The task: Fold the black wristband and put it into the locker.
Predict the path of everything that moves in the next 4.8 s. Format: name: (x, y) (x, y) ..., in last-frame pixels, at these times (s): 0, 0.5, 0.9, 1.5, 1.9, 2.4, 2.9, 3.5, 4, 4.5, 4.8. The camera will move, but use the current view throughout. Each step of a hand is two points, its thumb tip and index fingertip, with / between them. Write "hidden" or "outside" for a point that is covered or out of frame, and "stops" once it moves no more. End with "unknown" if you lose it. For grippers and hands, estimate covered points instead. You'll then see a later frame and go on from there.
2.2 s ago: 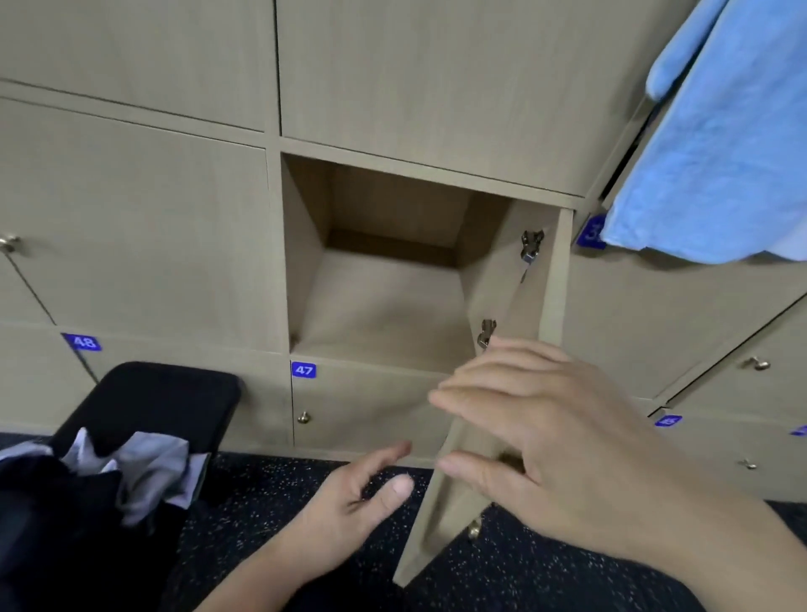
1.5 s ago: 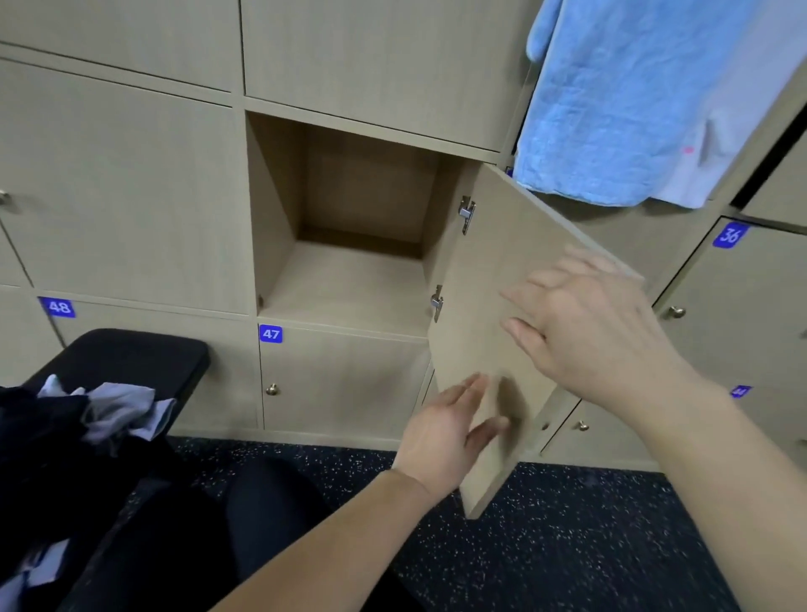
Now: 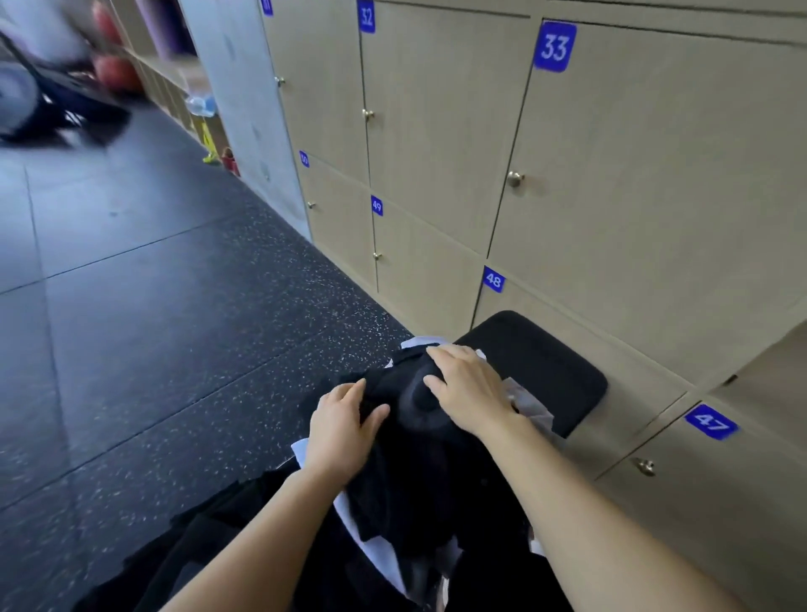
black wristband with grey ring: (410, 401) (392, 395) (454, 352) (791, 257) outside outside outside outside outside outside outside
left hand: (385, 404)/(361, 378) (361, 398)/(348, 384) (397, 340)/(390, 349) outside outside outside outside outside outside outside outside
right hand: (429, 371)/(431, 355) (417, 376)/(417, 356) (482, 353)/(498, 373) outside outside outside outside outside outside outside outside

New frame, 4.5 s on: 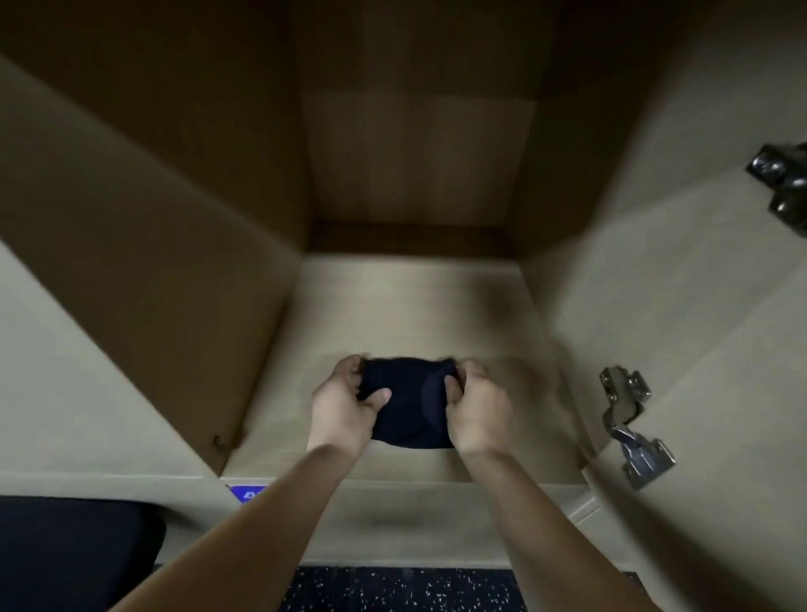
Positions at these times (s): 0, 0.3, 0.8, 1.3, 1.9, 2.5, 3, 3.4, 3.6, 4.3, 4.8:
black wristband with grey ring: (410, 401) (410, 401) (405, 407) (391, 432) stops
left hand: (384, 390)/(364, 357) (409, 409)/(397, 363) (387, 443)/(363, 408) outside unknown
right hand: (454, 373)/(461, 363) (410, 405)/(428, 363) (435, 383)/(442, 349) outside/(205, 560) unknown

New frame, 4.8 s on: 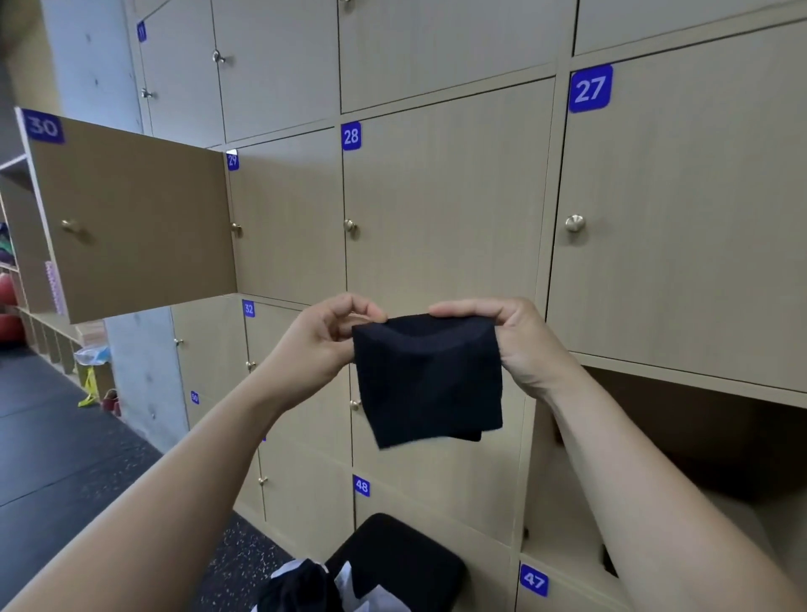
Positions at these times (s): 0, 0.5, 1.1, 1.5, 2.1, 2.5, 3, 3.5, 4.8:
black wristband with grey ring: (427, 379) (418, 382) (478, 449) (537, 447) (613, 564) (651, 549) (652, 568) (651, 572) (621, 567)
left hand: (379, 342)/(383, 325) (372, 336)/(368, 331) (462, 396)/(454, 369) (514, 423)/(518, 434) (591, 564)/(590, 552) (627, 531)/(628, 530) (627, 545)/(628, 535) (635, 556)/(633, 525) (318, 598)/(312, 554)
right hand: (449, 333)/(431, 313) (465, 340)/(446, 327) (485, 413)/(480, 397) (557, 420)/(550, 427) (656, 557)/(677, 600) (684, 560)/(685, 574) (683, 576)/(685, 580) (663, 573)/(671, 551) (415, 586)/(421, 570)

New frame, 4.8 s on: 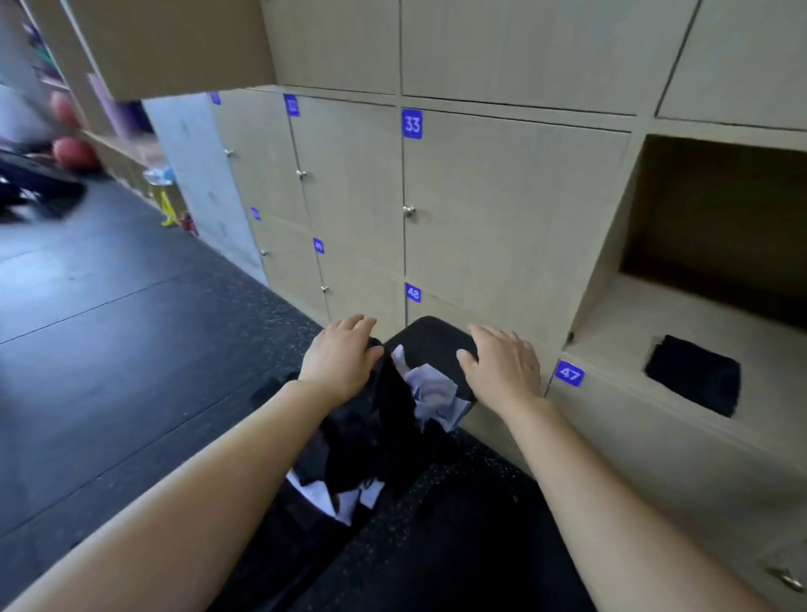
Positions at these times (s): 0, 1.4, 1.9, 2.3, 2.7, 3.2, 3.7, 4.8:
black wristband with grey ring: hidden (359, 346) (452, 242) (572, 109) (608, 102) (596, 154) (595, 137) (600, 248)
left hand: (379, 344)/(372, 316) (347, 356)/(360, 326) (416, 218)/(432, 217) (525, 41)/(539, 47) (526, 31)/(524, 71) (545, 122)/(556, 134) (550, 89)/(556, 112) (609, 199)/(577, 228)
right hand: (465, 345)/(471, 337) (375, 328)/(372, 332) (492, 191)/(488, 200) (613, 74)/(597, 84) (649, 98)/(618, 129) (628, 119)/(606, 132) (635, 95)/(632, 127) (600, 254)/(597, 250)

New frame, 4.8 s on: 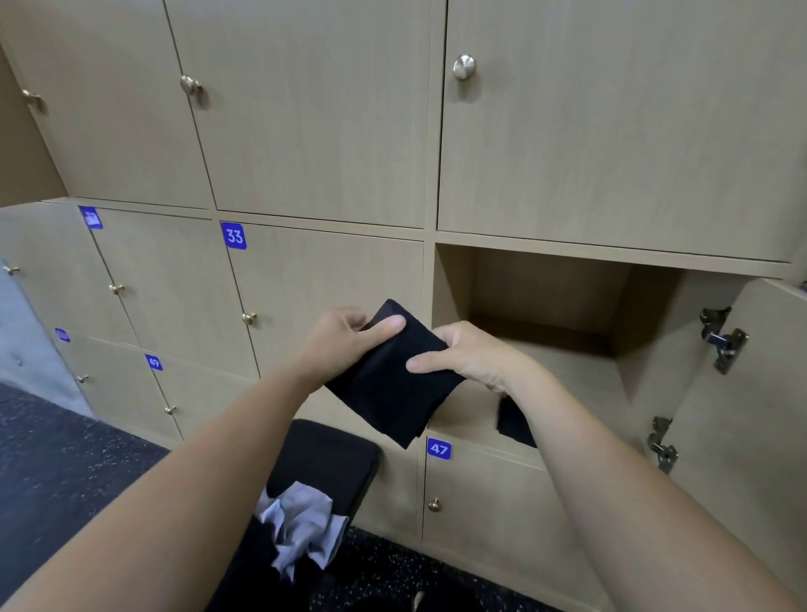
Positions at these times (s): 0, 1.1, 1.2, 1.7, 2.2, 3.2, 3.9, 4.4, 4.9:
black wristband with grey ring: (393, 375) (502, 445) (516, 444) (533, 417) (530, 421) (521, 409) (509, 421) stops
black wristband with grey ring: hidden hidden hidden hidden hidden hidden (179, 546) (179, 546) (195, 527)
left hand: (400, 317)/(385, 341) (486, 410)/(486, 434) (495, 426)/(500, 437) (511, 402)/(517, 402) (508, 401)/(499, 387) (499, 404)/(485, 376) (285, 533)/(271, 496) (165, 578)/(154, 546) (170, 524)/(161, 521)
right hand: (405, 366)/(405, 361) (521, 434)/(528, 445) (531, 435)/(539, 447) (560, 412)/(556, 405) (557, 412)/(566, 402) (532, 401)/(541, 383) (322, 503)/(332, 469) (229, 546)/(240, 530) (213, 490)/(228, 479)

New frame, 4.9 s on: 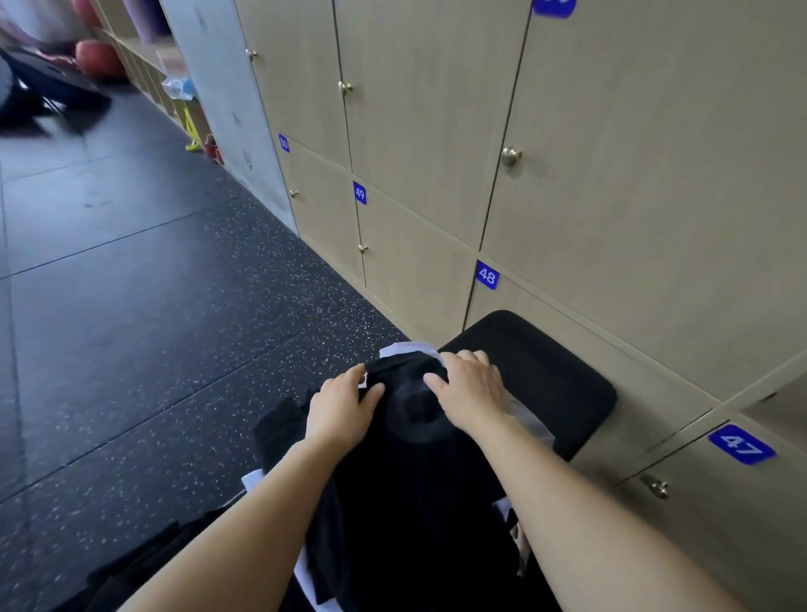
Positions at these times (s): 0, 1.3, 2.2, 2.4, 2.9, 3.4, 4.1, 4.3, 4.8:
black wristband with grey ring: (411, 406) hidden hidden hidden hidden hidden outside outside outside
left hand: (380, 384)/(368, 374) outside unknown

